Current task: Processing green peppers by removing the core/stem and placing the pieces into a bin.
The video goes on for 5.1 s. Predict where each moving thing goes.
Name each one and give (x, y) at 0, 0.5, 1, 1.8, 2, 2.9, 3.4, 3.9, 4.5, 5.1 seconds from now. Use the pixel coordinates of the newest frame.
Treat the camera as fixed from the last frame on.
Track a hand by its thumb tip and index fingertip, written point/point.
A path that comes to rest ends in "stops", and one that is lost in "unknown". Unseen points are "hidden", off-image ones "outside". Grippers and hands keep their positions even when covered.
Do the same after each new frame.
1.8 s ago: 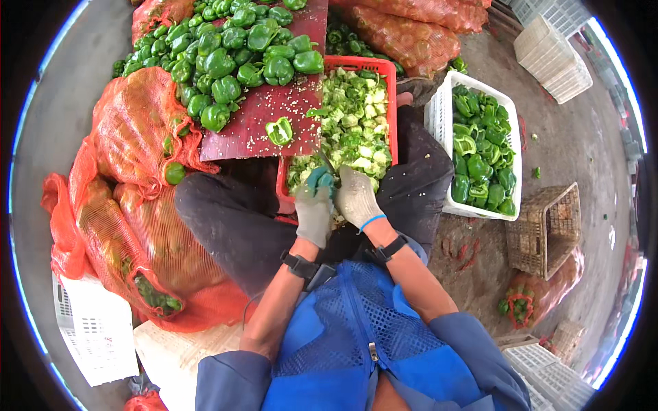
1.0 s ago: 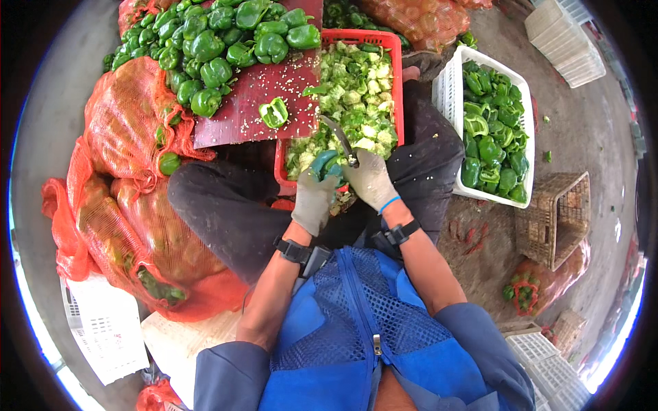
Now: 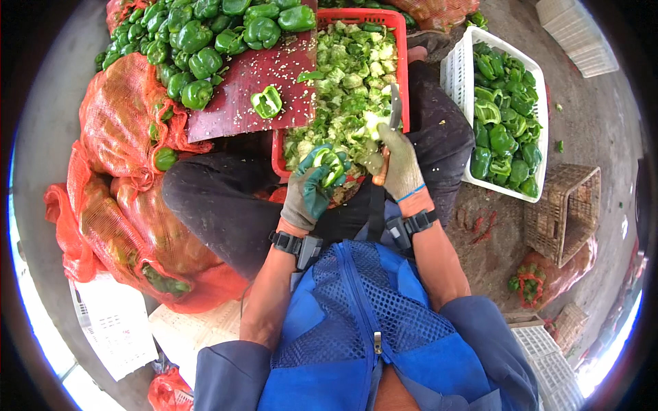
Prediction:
curved knife: (392, 125) (352, 156) (339, 150) (349, 150) (347, 148) (327, 174) (358, 152) (328, 126) (319, 132) (311, 136)
green pepper half: (331, 166) (342, 174) (344, 174) (340, 162) (336, 165) (322, 180) (232, 116) (231, 117) (229, 126) (308, 179)
green pepper half: (266, 102) (266, 102) (266, 102) (266, 102) (266, 102) (266, 102) (266, 102) (266, 102) (268, 109) (314, 159)
left hand: (324, 166)/(329, 145) (337, 171)/(345, 151) (336, 164)/(346, 151) (335, 157)/(339, 142) (338, 167)/(339, 145) (318, 171)/(321, 156) (233, 115)/(216, 98) (211, 108)/(218, 97) (200, 118)/(223, 105) (301, 159)/(310, 153)
right hand: (380, 128)/(372, 139) (349, 169)/(354, 155) (349, 159)/(357, 152) (347, 173)/(357, 172) (351, 170)/(353, 176) (324, 185)/(328, 177) (347, 167)/(354, 186) (323, 147)/(331, 142) (273, 103)/(277, 95) (314, 154)/(327, 144)

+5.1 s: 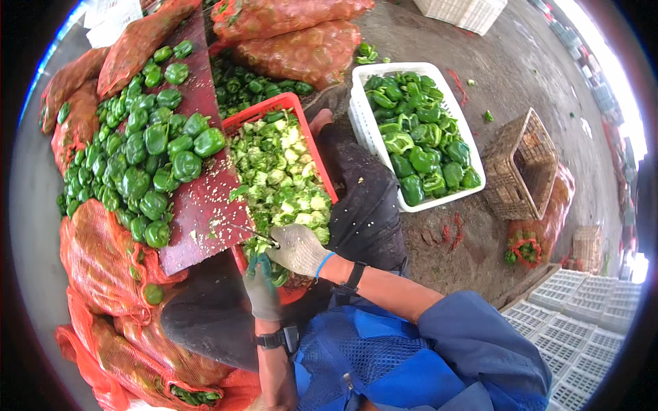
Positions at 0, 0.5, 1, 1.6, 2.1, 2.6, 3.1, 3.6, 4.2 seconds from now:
curved knife: (262, 238) (277, 231) (294, 223) (305, 220) (292, 214) (278, 208) (262, 201) (264, 196) (293, 235)
green pepper half: (276, 273) (298, 275) (294, 266) (296, 271) (293, 270) (292, 268) (276, 267) (274, 266) (289, 274)
green pepper half: (271, 257) (294, 261) (292, 254) (291, 254) (290, 258) (287, 257) (240, 237) (245, 221) (291, 258)
left hand: (262, 260)/(268, 251) (282, 258)/(286, 252) (276, 254)/(274, 244) (278, 255)/(278, 242) (278, 255)/(282, 246) (284, 256)/(281, 250) (253, 261)/(267, 251) (241, 261)/(266, 242) (288, 270)/(280, 251)
right hand: (271, 252)/(277, 239) (290, 246)/(293, 241) (290, 247)/(305, 237) (304, 242)/(309, 249) (304, 257)/(297, 249) (307, 262)/(301, 253) (260, 231)/(274, 239) (255, 217)/(269, 225) (294, 260)/(305, 264)

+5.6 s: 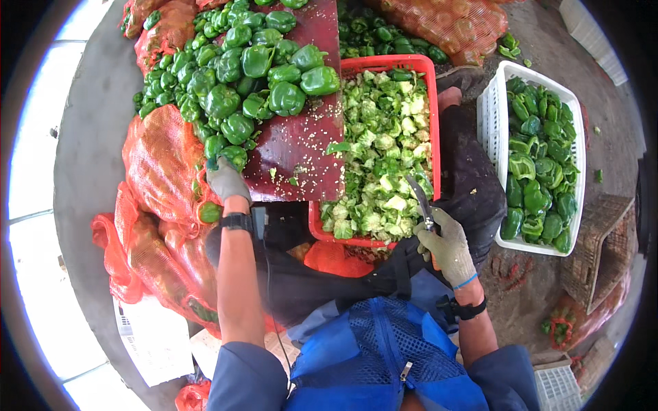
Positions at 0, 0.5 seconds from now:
curved knife: (423, 204) (399, 195)
whole green pepper: (232, 158) (261, 165)
left hand: (219, 157)/(212, 158) (270, 168)/(250, 156)
right hand: (421, 229)/(421, 229) (398, 220)/(399, 220)

